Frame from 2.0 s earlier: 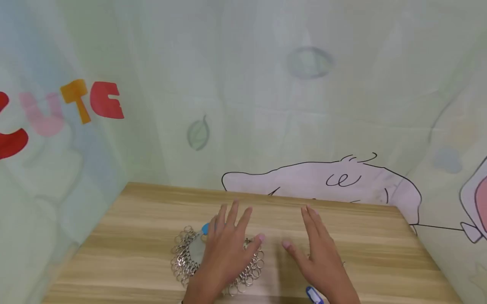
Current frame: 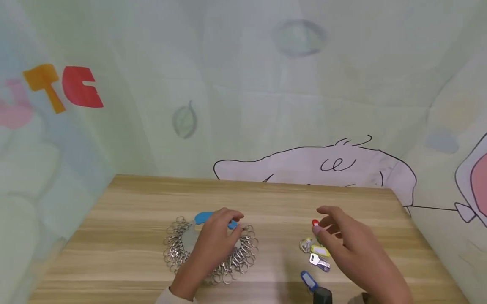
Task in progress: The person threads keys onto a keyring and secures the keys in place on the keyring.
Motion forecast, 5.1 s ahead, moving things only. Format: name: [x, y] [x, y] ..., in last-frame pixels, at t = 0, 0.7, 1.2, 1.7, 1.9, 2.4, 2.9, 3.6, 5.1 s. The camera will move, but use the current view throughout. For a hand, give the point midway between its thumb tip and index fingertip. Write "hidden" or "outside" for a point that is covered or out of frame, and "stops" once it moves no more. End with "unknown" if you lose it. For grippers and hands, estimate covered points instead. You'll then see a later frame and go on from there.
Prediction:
right hand: [304, 217] [300, 214] [295, 214] [297, 214] [297, 214] [296, 214] [293, 214] [296, 213] [304, 229]

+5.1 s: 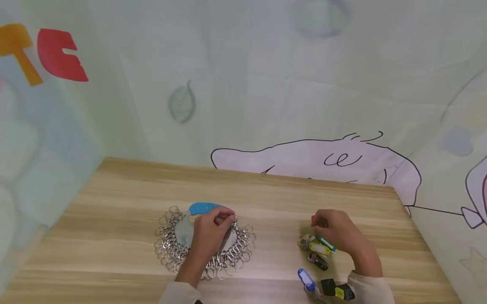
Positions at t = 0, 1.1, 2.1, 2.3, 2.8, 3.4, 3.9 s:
key with yellow tag: [304, 241] [294, 229] [275, 208] [274, 212] [257, 219] [252, 221] [253, 213]
right hand: [303, 227] [292, 224] [264, 196] [263, 197] [246, 207] [247, 212] [249, 212]

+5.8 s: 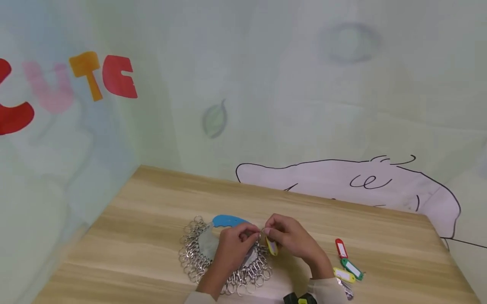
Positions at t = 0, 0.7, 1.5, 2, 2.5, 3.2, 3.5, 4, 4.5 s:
key with yellow tag: [271, 245] [269, 248] [267, 247] [263, 249] [262, 247] [263, 245] [261, 243] [259, 243] [262, 241]

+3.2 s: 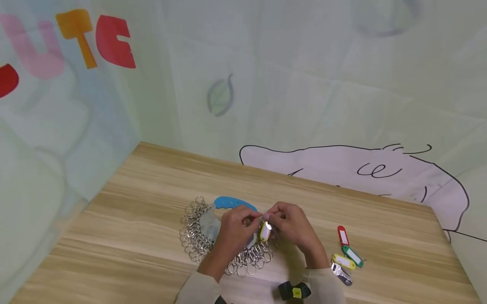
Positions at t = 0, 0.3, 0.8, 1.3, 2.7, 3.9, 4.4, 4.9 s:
key with yellow tag: [265, 231] [263, 228] [260, 229] [264, 226] [267, 221] [273, 211] [274, 213] [277, 216]

